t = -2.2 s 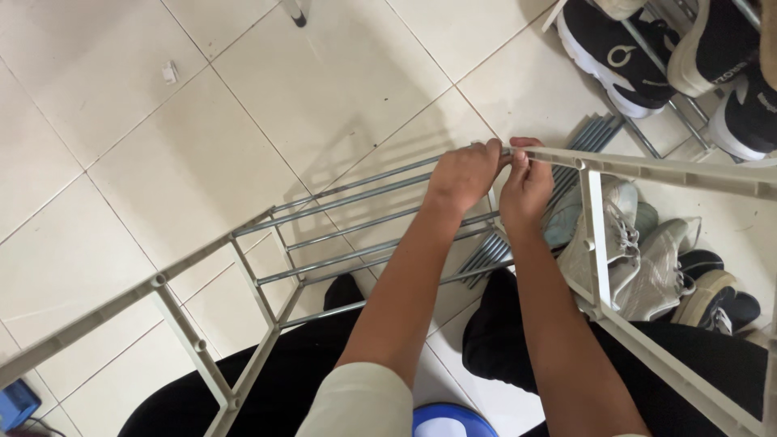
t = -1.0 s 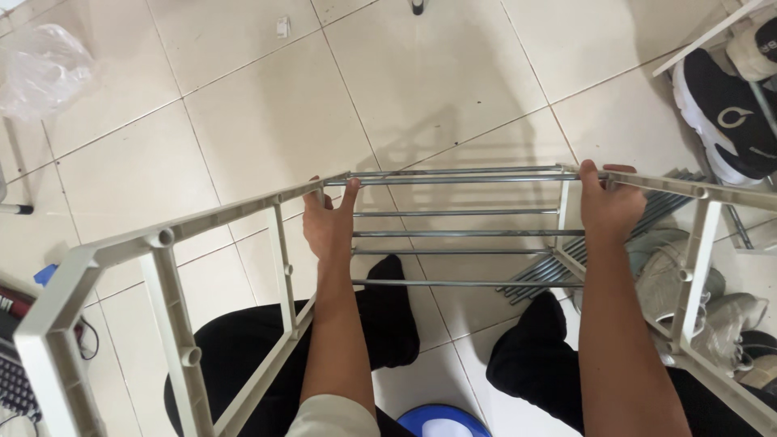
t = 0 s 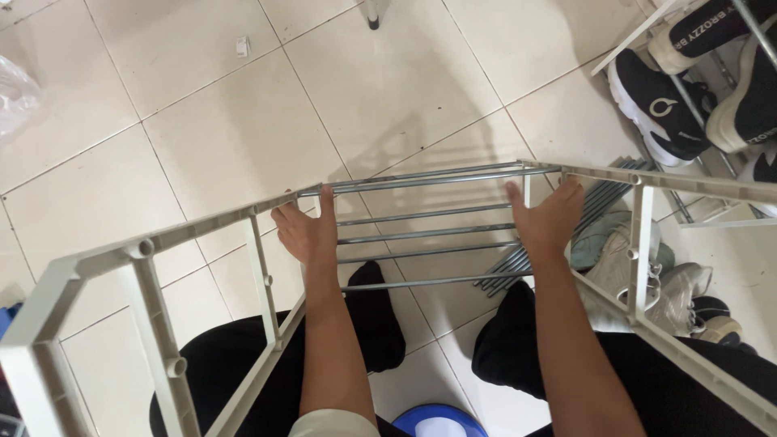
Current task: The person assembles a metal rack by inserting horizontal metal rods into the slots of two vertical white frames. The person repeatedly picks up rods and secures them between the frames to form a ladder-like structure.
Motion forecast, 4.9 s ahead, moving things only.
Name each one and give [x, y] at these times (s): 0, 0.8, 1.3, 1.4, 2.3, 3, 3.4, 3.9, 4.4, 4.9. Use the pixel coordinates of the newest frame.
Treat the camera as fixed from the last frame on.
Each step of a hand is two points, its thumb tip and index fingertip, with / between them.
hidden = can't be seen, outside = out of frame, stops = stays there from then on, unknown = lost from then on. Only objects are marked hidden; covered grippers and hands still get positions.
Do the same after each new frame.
white-framed shoe rack with metal rods: [431, 231] [431, 215] [428, 184] [427, 183] [425, 164] [425, 164] [425, 164] [425, 164] [425, 164] [420, 157]
silver metal rod: hidden hidden hidden hidden hidden hidden hidden [566, 204] [673, 272] [568, 273]
left hand: [331, 187]/[284, 193] [340, 179]/[292, 190] [334, 160]/[286, 152] [335, 163]/[282, 153] [412, 181]/[372, 162] [469, 271]/[471, 258] [465, 274]/[461, 260] [467, 269]/[452, 265] [340, 299]/[316, 279] [300, 264]/[266, 248]
right hand: [513, 184]/[564, 179] [533, 148]/[553, 160] [511, 141]/[553, 117] [513, 141]/[555, 114] [460, 199]/[472, 187] [510, 271]/[501, 259] [511, 267]/[502, 257] [495, 253]/[495, 239] [547, 247]/[566, 229] [435, 259]/[440, 227]

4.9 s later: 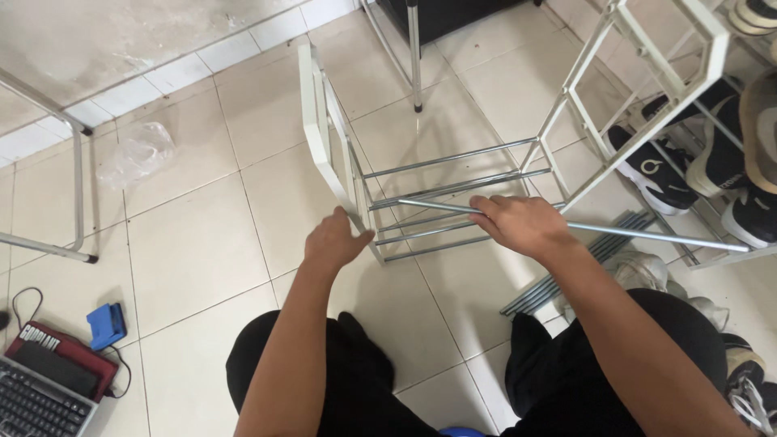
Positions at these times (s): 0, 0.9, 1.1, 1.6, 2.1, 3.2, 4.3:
silver metal rod: [571, 226] [518, 207] [513, 203] [504, 206] [496, 195] stops
right hand: [473, 217]/[476, 201] [433, 218]/[430, 207] [429, 215]/[439, 206] [429, 215]/[437, 210] [423, 208]/[438, 213] [410, 208]/[426, 208] [411, 211]/[427, 206]

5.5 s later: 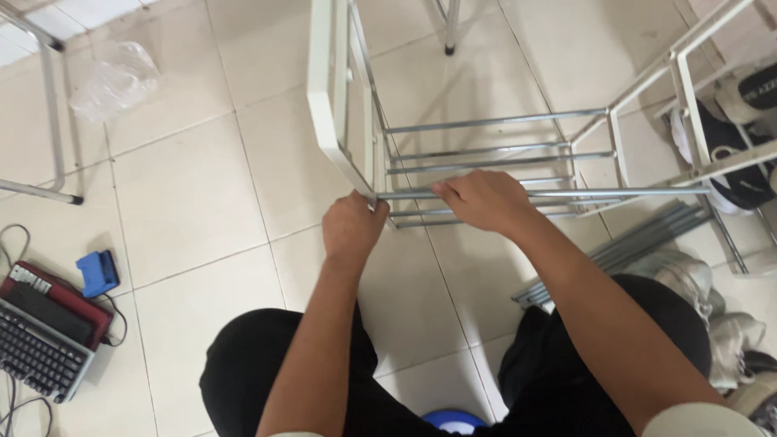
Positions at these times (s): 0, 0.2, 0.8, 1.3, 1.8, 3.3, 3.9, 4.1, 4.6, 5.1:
white-framed shoe rack with metal rods: [495, 161] [492, 162] [501, 161] [499, 161] [500, 160] [472, 163] [463, 166] [463, 165] stops
silver metal rod: [543, 193] [542, 185] [547, 188] [549, 190] [543, 192] [495, 188] [475, 183] [470, 184] [470, 180] [464, 185]
left hand: [385, 203]/[366, 208] [382, 200]/[368, 206] [388, 201]/[373, 207] [390, 202]/[375, 209] [388, 201]/[371, 207] [619, 240]/[641, 200] [637, 209]/[620, 203] [633, 210]/[611, 207] [623, 202]/[616, 195] [493, 196]/[484, 181]
right hand: [435, 185]/[440, 193] [430, 196]/[447, 191] [430, 204]/[447, 198] [430, 194]/[454, 208] [422, 194]/[430, 200] [665, 200]/[677, 186] [659, 202]/[662, 190] [659, 200]/[662, 190] [631, 199]/[656, 194] [633, 182]/[630, 191]

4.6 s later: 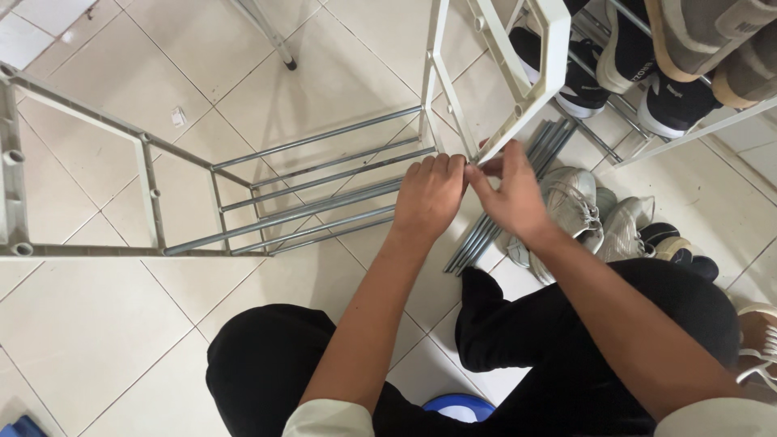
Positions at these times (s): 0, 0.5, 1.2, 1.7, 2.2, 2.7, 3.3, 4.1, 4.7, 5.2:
white-framed shoe rack with metal rods: [328, 178] [335, 180] [339, 178] [338, 179] [337, 180] [339, 167] [339, 167] [339, 167] [339, 167] [345, 163]
silver metal rod: [321, 208] [332, 207] [339, 200] [341, 204] [342, 204] [346, 188] [346, 188] [346, 188] [346, 188] [350, 175]
silver metal rod: hidden hidden hidden hidden hidden hidden hidden [471, 201] [521, 203] [476, 189]
left hand: [464, 174]/[455, 170] [340, 220]/[320, 213] [227, 232]/[161, 253] [258, 235]/[166, 267] [253, 237]/[168, 274] [305, 252]/[237, 262] [399, 263]/[376, 231] [407, 254]/[392, 238] [356, 245]/[342, 237] [244, 246]/[206, 227]
right hand: [470, 168]/[492, 153] [472, 147]/[478, 153] [461, 149]/[480, 152] [463, 148]/[481, 144] [455, 150]/[478, 135] [479, 206]/[485, 181] [466, 240]/[463, 239] [430, 244]/[421, 241] [469, 208]/[474, 193] [408, 185]/[403, 157]

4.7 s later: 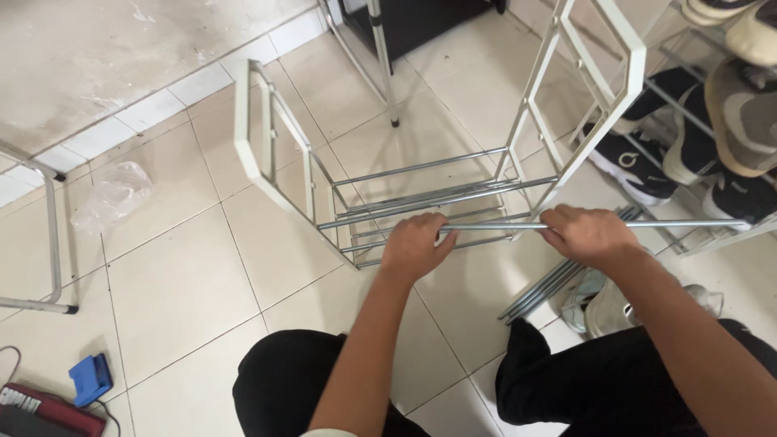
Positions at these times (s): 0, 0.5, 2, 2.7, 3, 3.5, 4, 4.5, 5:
white-framed shoe rack with metal rods: [425, 194] [432, 196] [441, 215] stops
silver metal rod: [437, 203] [440, 200] [455, 262] [449, 265] stops
silver metal rod: [592, 225] [555, 211] [481, 199] [475, 213] [472, 214] [473, 217] [463, 212] [471, 212] [464, 206]
left hand: [454, 234]/[441, 228] [364, 224]/[341, 204] [320, 231]/[311, 225] [324, 229]/[312, 215] [323, 229]/[315, 212] [326, 225]/[314, 211] [335, 227]/[312, 212] [339, 223]/[310, 209] [341, 221]/[313, 211]
right hand: [545, 229]/[550, 219] [500, 200]/[498, 181] [425, 214]/[412, 200] [436, 222]/[421, 213] [435, 222]/[421, 214] [438, 226]/[426, 218] [407, 220]/[422, 219] [404, 219]/[419, 215] [400, 213]/[415, 213]

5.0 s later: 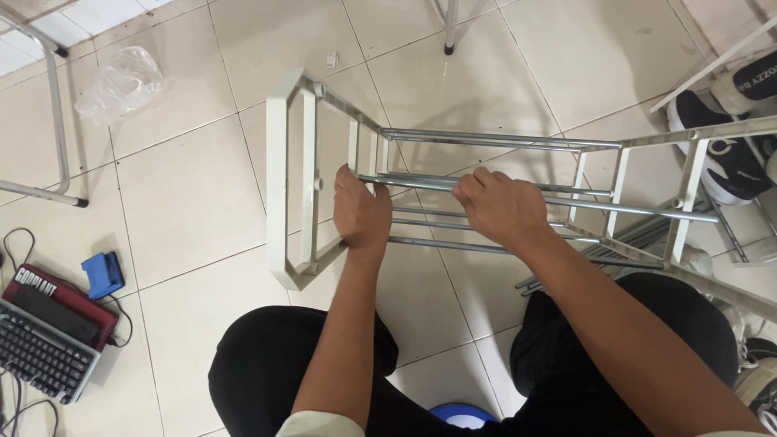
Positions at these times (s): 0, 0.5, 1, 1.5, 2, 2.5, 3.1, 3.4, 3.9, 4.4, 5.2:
white-framed shoe rack with metal rods: [489, 188] [491, 190] [491, 181] [492, 180] [494, 181] [492, 181] [498, 194] [499, 202] [497, 198] [499, 194] [504, 192]
silver metal rod: [538, 198] [539, 192] [536, 187] [538, 187] [552, 192] [552, 189] [533, 200] [536, 206] [532, 208] [549, 196] [529, 191]
left hand: [379, 184]/[348, 167] [374, 186]/[349, 168] [378, 188]/[351, 167] [379, 187]/[352, 166] [389, 188]/[355, 165] [390, 189]/[356, 166] [374, 188]/[352, 167] [369, 188]/[351, 165] [369, 188]/[348, 167] [365, 167]/[354, 162] [378, 160]/[349, 158]
right hand: [455, 191]/[473, 193] [438, 189]/[464, 191] [437, 179]/[457, 193] [430, 175]/[445, 186] [421, 179]/[447, 189] [418, 190]/[441, 187] [448, 204]/[462, 188] [485, 209]/[507, 200] [480, 195]/[492, 205] [494, 199]/[516, 191] [504, 199]/[521, 186]

